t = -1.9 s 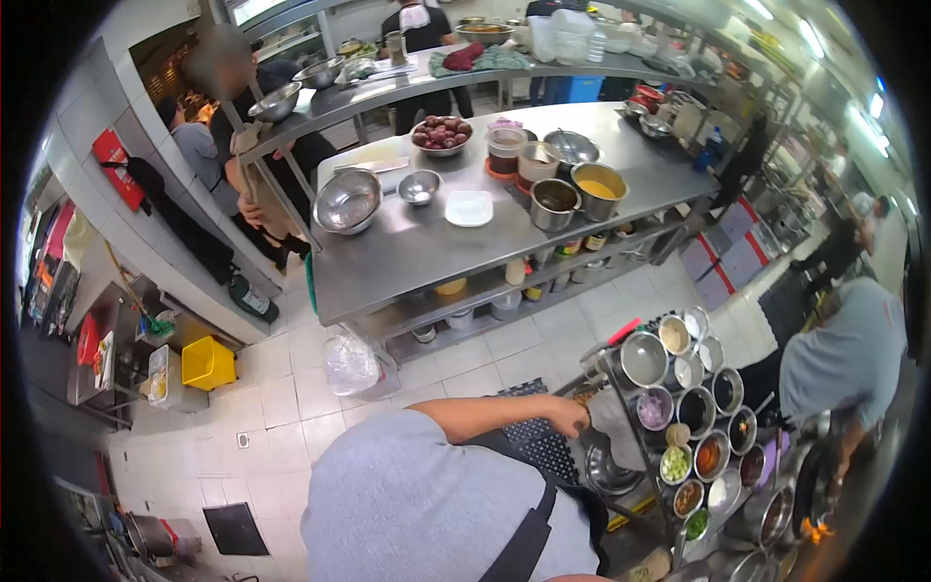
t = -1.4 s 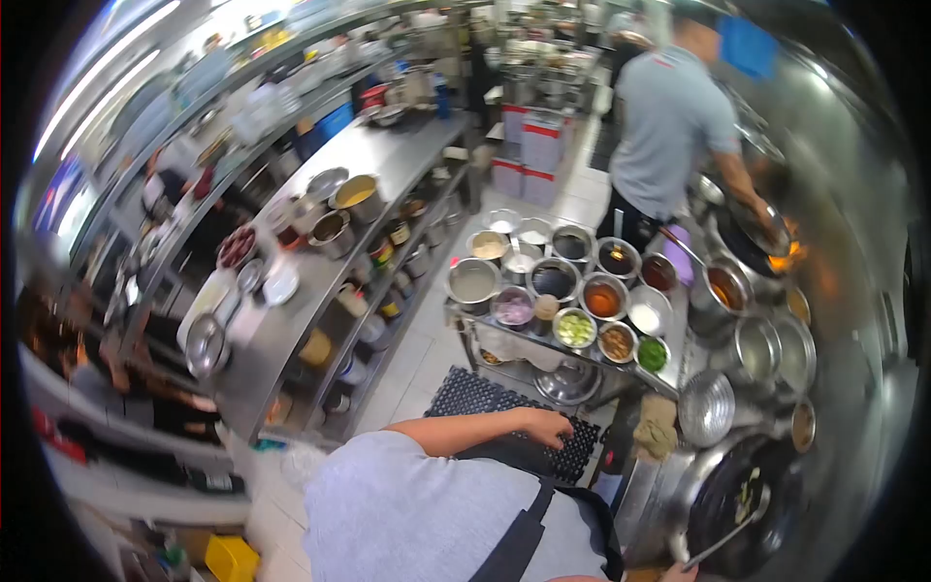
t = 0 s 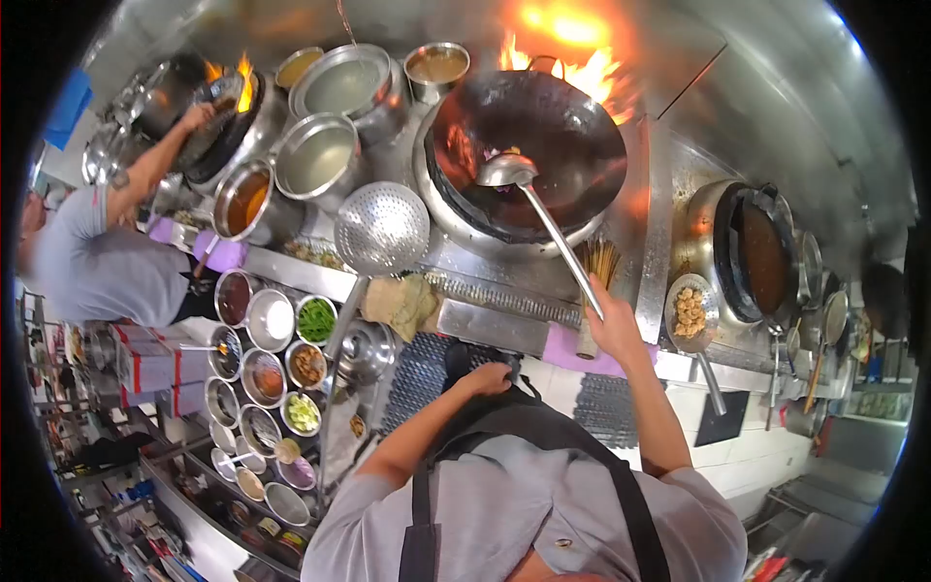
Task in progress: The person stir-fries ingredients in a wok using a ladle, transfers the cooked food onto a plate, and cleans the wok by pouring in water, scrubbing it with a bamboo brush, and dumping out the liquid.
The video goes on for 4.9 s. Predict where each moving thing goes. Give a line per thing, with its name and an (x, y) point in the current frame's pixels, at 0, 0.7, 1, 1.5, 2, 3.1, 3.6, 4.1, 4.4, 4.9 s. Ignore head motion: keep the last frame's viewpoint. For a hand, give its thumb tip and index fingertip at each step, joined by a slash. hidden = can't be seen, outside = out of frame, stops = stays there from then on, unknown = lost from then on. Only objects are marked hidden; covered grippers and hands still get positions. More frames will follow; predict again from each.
long steel ladle with wooden grip: (553, 233) (628, 224) (611, 239) (263, 328) (248, 324) (243, 330) (229, 337) (234, 339) stops
left hand: (505, 385)/(510, 369) (516, 377)/(517, 363) (417, 423)/(412, 419) (399, 461)/(401, 460) (378, 466)/(380, 464) (366, 451)/(369, 450) stops
right hand: (590, 313)/(595, 281) (639, 298)/(648, 273) (620, 322)/(619, 296) (309, 355)/(300, 336) (275, 338)/(275, 326) (270, 353)/(267, 330) (254, 353)/(253, 349) (258, 363)/(258, 348) (259, 365)/(259, 356) (251, 357)/(251, 355)

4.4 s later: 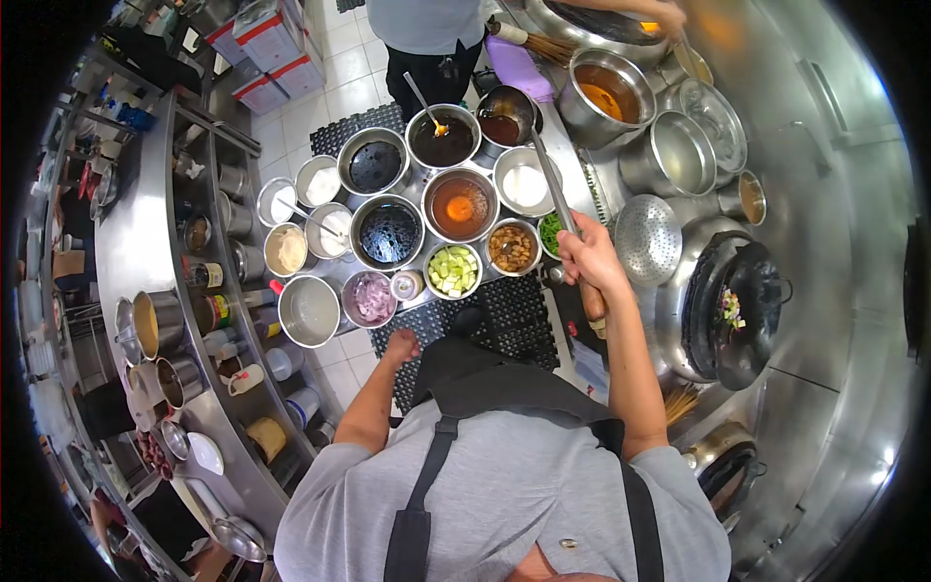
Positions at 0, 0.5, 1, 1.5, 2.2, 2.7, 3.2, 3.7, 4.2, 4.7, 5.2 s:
long steel ladle with wooden grip: (553, 185) (560, 188) (573, 190) (697, 283) (757, 403) (769, 360) (770, 226) (761, 188) (756, 211) (764, 301) (630, 271)
left hand: (413, 339)/(417, 337) (415, 341)/(417, 342) (419, 340)/(422, 341) (431, 362)/(434, 365) (503, 377)/(502, 379) (502, 344)/(500, 348) (484, 318)/(483, 325) (481, 319)/(478, 326) (527, 364)/(517, 366) (540, 246)/(542, 241) (525, 204)/(523, 211)
right hand: (560, 234)/(556, 222) (572, 225)/(564, 219) (583, 229)/(572, 219) (724, 348)/(707, 341) (735, 424)/(741, 412) (743, 391)/(760, 382) (780, 226)/(776, 225) (748, 211)/(753, 208) (747, 233)/(750, 227) (742, 340)/(752, 324) (632, 337)/(631, 307)

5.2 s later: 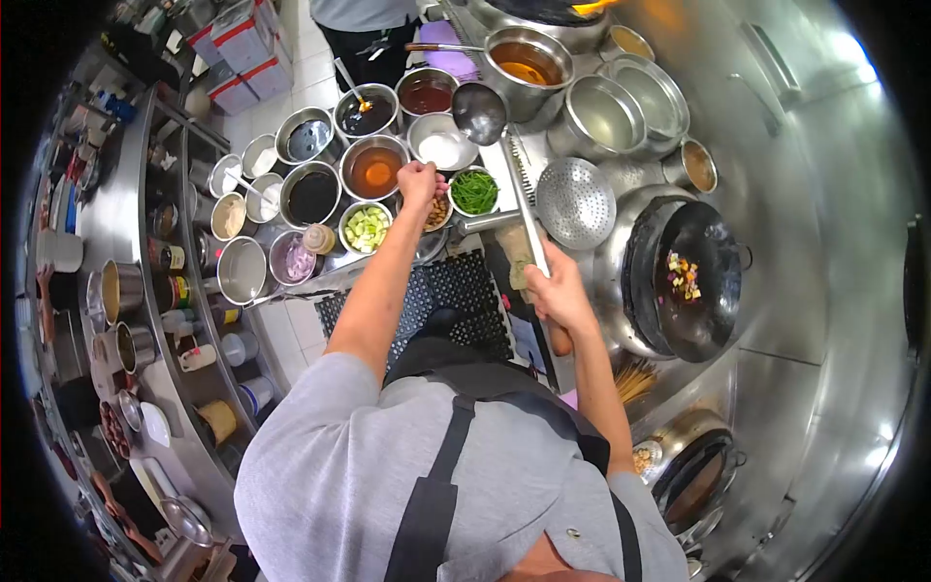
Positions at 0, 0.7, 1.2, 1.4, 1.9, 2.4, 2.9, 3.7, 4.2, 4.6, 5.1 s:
long steel ladle with wooden grip: (521, 201) (488, 213) (488, 214) (488, 211) (487, 214) (526, 235) (681, 351) (675, 340) (677, 349) (683, 331) (684, 334)
left hand: (434, 163)/(433, 169) (435, 159)/(437, 168) (433, 161)/(434, 169) (433, 161)/(434, 170) (433, 161)/(433, 169) (441, 219)/(442, 231) (379, 344)/(375, 344) (410, 344)/(406, 344) (407, 313)/(403, 317) (400, 309)/(397, 312) (512, 391)/(528, 379)
right hand: (529, 271)/(529, 242) (490, 272)/(500, 244) (490, 271)/(494, 241) (490, 270)/(495, 239) (489, 270)/(491, 242) (560, 306)/(540, 282) (669, 398)/(672, 373) (661, 378)/(669, 366) (658, 388)/(666, 376) (665, 361)/(666, 355) (667, 371)/(679, 362)

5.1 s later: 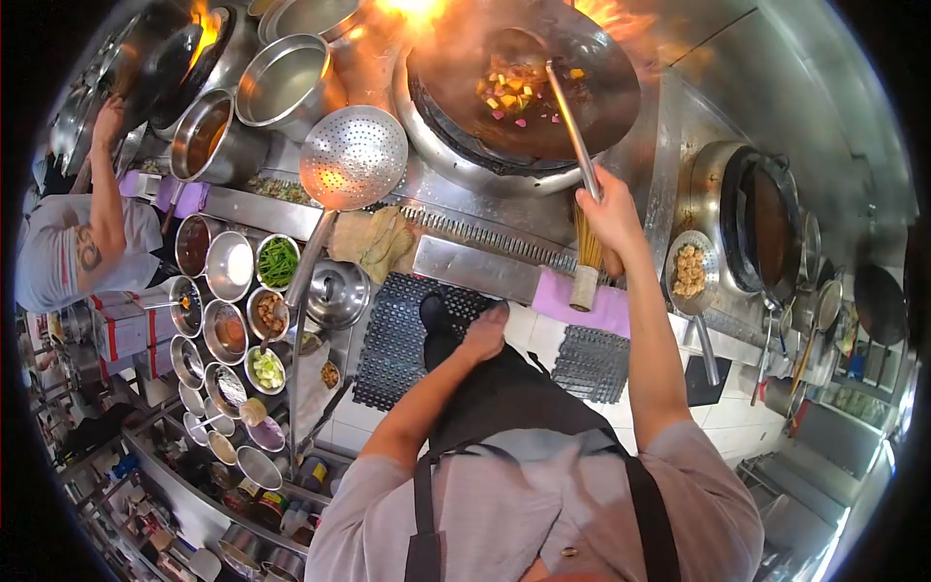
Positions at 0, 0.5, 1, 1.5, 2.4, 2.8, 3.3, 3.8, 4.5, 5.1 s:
long steel ladle with wooden grip: (570, 128) (597, 154) (559, 114) (616, 166) (564, 171) (564, 171) (564, 171) (564, 171) (565, 156) (567, 164)
steel mesh strainer with handle: (691, 272) (691, 272) (691, 272) (691, 272) (695, 275) (730, 235) (663, 91) (727, 261) (706, 273) (706, 273)
olive-green cloth: (378, 242) (378, 242) (378, 242) (378, 242) (382, 238) (383, 231) (384, 285) (418, 309) (476, 180) (473, 221)
fried meat pieces: (688, 271) (688, 271) (688, 271) (688, 271) (693, 274) (726, 234) (605, 109) (544, 98) (530, 88) (539, 59)
left hand: (500, 336)/(503, 310) (512, 335)/(523, 314) (388, 375)/(385, 372) (377, 353)/(380, 352) (396, 265)/(378, 231) (400, 256)/(389, 204) (381, 291)/(388, 262) (415, 290)/(443, 284) (468, 142)/(494, 156) (482, 196)/(489, 191)
right hand: (583, 193)/(592, 166) (611, 224)/(616, 195) (594, 185)/(598, 149) (614, 247)/(633, 214) (671, 359)/(673, 355) (679, 344)/(679, 345) (650, 228)/(665, 214) (672, 329)/(672, 326) (573, 219)/(582, 194) (590, 255)/(602, 223)

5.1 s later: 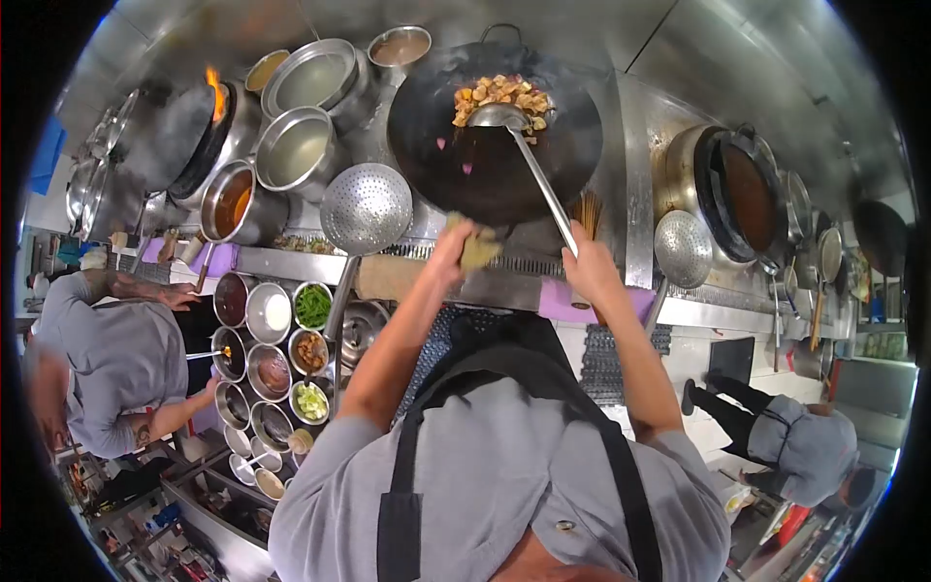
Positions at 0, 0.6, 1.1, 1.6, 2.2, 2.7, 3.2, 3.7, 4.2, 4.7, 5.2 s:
long steel ladle with wooden grip: (541, 183) (546, 190) (561, 212) (559, 217) (561, 194) (554, 184) (554, 201) (567, 223) (544, 211) (532, 228) (556, 188)
black wok: (495, 134) (497, 131) (498, 138) (497, 133) (496, 153) (495, 141) (497, 132) (494, 138) (495, 132) (496, 112) (497, 109)
olive-green cloth: (474, 246) (478, 236) (492, 227) (483, 231) (485, 278) (481, 263) (488, 221) (488, 232) (481, 234) (488, 201) (401, 320)
fried meat pieces: (500, 102) (507, 108) (500, 128) (503, 130) (511, 98) (508, 91) (497, 124) (498, 137) (501, 126) (499, 115) (483, 121)
left hand: (476, 223)/(481, 219) (481, 219)/(486, 216) (492, 201)/(496, 204) (484, 209)/(492, 211) (486, 247)/(494, 242) (486, 233)/(495, 231) (492, 205)/(499, 208) (491, 205)/(496, 206) (475, 208)/(481, 209) (480, 177)/(486, 179) (397, 301)/(407, 292)
right hand: (570, 252)/(576, 225) (578, 251)/(580, 223) (599, 271)/(597, 242) (601, 287)/(600, 256) (595, 265)/(599, 234) (585, 249)/(590, 223) (589, 262)/(591, 231) (606, 279)/(605, 247) (567, 284)/(578, 252) (552, 299)/(563, 270) (572, 270)/(574, 246)

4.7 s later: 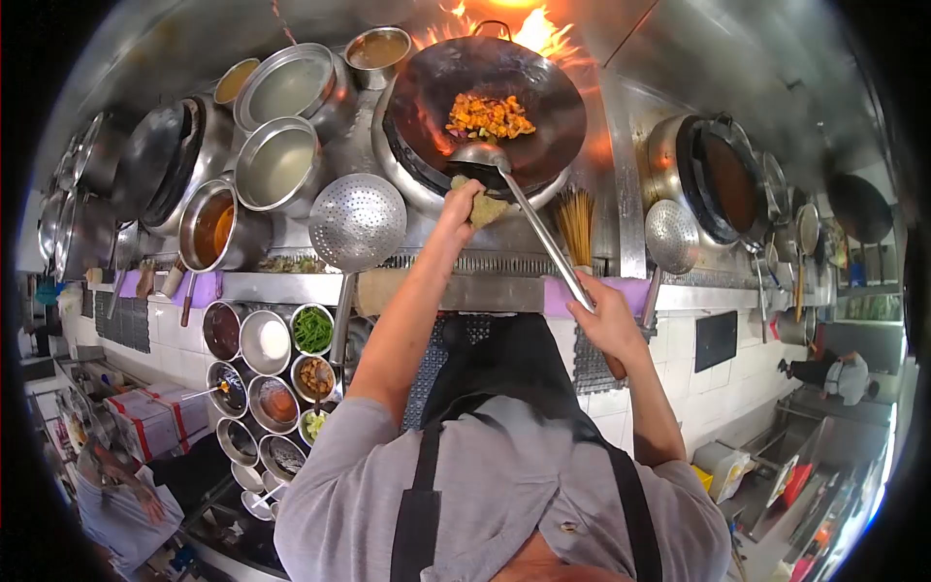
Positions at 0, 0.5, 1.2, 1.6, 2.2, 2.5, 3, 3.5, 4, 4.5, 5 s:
long steel ladle with wooden grip: (541, 233) (563, 192) (336, 216) (229, 334) (236, 341) (229, 341) (451, 216) (591, 180) (573, 222) (560, 206) (568, 212)
black wok: (487, 113) (488, 110) (488, 110) (488, 110) (488, 110) (488, 110) (488, 110) (488, 110) (490, 119) (494, 140) (495, 134)
olive-green cloth: (483, 205) (411, 336) (391, 368) (345, 386) (333, 384) (332, 375) (381, 356) (481, 301) (490, 211) (482, 253) (495, 232)
fried meat pieces: (489, 116) (476, 124) (487, 120) (487, 120) (487, 120) (487, 120) (487, 120) (487, 120) (487, 122) (486, 130) (487, 135)
left hand: (482, 183)/(486, 184) (412, 320)/(418, 308) (398, 356)/(384, 330) (341, 372)/(331, 346) (327, 369)/(319, 344) (330, 363)/(321, 335) (378, 341)/(379, 328) (468, 278)/(479, 275) (490, 190)/(494, 191) (482, 235)/(490, 229) (492, 213)/(498, 214)
right hand: (572, 303)/(578, 273) (590, 273)/(588, 249) (406, 261)/(389, 245) (270, 344)/(261, 329) (263, 354)/(262, 344) (261, 354)/(259, 346) (528, 282)/(490, 260) (600, 229)/(595, 219) (618, 287)/(613, 244) (587, 278)/(594, 237) (600, 273)/(603, 234)

